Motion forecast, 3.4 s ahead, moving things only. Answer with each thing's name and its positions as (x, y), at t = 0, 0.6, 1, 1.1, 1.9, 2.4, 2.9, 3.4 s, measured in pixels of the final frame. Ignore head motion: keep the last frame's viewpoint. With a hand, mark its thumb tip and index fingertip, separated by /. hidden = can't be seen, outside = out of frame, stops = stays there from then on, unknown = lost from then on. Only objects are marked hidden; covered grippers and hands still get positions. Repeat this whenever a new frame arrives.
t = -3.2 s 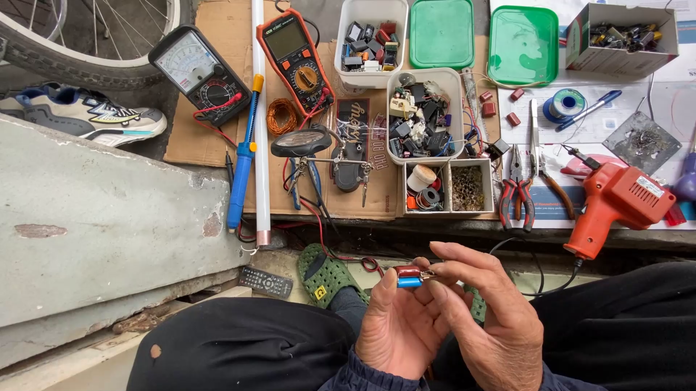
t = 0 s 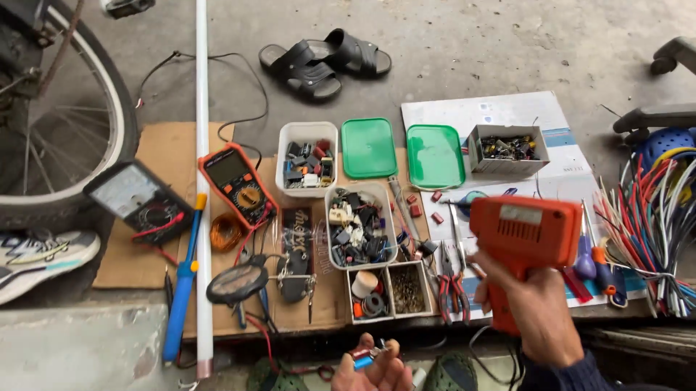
orange soldering gun: (522, 241) (444, 312) (453, 313) (457, 316) (456, 314) (460, 311) (458, 313) (463, 328)
small circuit board with blue and red capacitors: (367, 356) (348, 380) (345, 385) (345, 384) (346, 381) (345, 380) (349, 377) (349, 384)
left hand: (339, 359)/(365, 343) (326, 386)/(353, 365) (322, 389)/(351, 371) (323, 387)/(351, 371) (325, 382)/(352, 367) (324, 381)/(351, 366) (329, 381)/(353, 365) (326, 390)/(354, 366)
right hand: (478, 261)/(479, 266) (421, 334)/(428, 358) (425, 335)/(434, 363) (426, 335)/(434, 365) (424, 335)/(431, 361) (425, 330)/(430, 354) (423, 331)/(429, 354) (430, 346)/(431, 357)

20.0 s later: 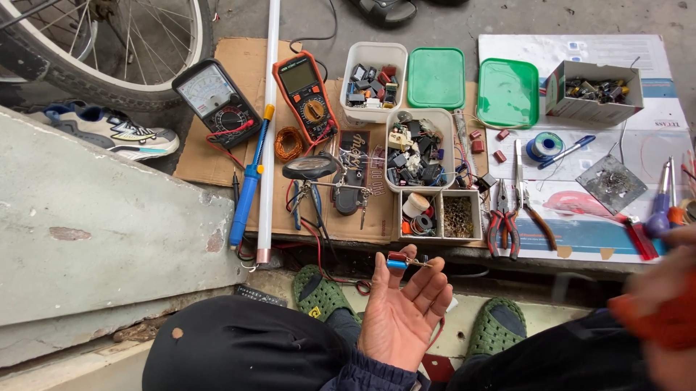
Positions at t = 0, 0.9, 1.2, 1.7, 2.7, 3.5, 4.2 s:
orange soldering gun: (661, 320) (516, 278) (538, 305) (535, 326) (527, 339) (565, 323) (511, 291)
small circuit board with blue and red capacitors: (401, 261) (416, 274) (407, 269) (405, 267) (403, 268) (402, 265) (426, 285)
left hand: (378, 261)/(413, 250) (393, 267)/(402, 260) (384, 260)/(422, 270) (383, 258)/(410, 260) (379, 261)/(389, 256) (380, 256)/(399, 255) (406, 268)/(410, 274)
right hand: (668, 263)/(632, 248) (458, 284)/(459, 274) (473, 308)/(475, 311) (473, 323)/(480, 342) (468, 336)/(476, 350) (504, 308)/(522, 301) (451, 296)/(462, 275)

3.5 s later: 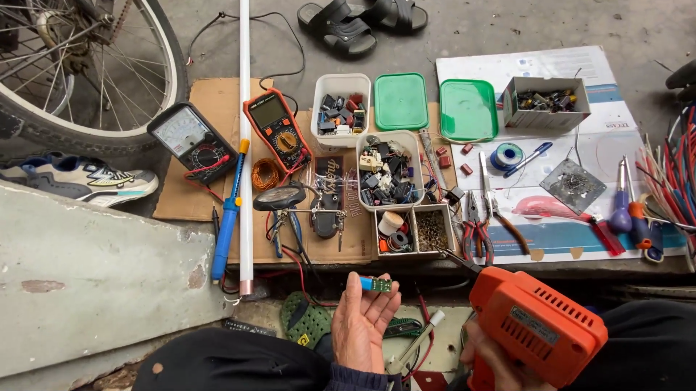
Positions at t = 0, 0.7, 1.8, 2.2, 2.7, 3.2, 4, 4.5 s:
orange soldering gun: (531, 326) (476, 300) (482, 290) (482, 291) (480, 289) (498, 282) stops
small circuit board with blue and red capacitors: (375, 285) (398, 302) (412, 299) (426, 289) (422, 285) (430, 304) (445, 317) (445, 320)
left hand: (352, 278)/(372, 275) (377, 288)/(383, 292) (426, 321)/(395, 281) (421, 317)/(404, 291) (417, 304)/(411, 286) (416, 314)/(421, 301) (450, 351)/(433, 308) (450, 348)/(433, 321)
right hand: (474, 317)/(490, 308) (422, 310)/(431, 289) (438, 304)/(449, 280) (438, 304)/(450, 282) (434, 303)/(446, 286) (452, 294)/(452, 275) (460, 298)/(452, 284) (457, 299)/(450, 280)

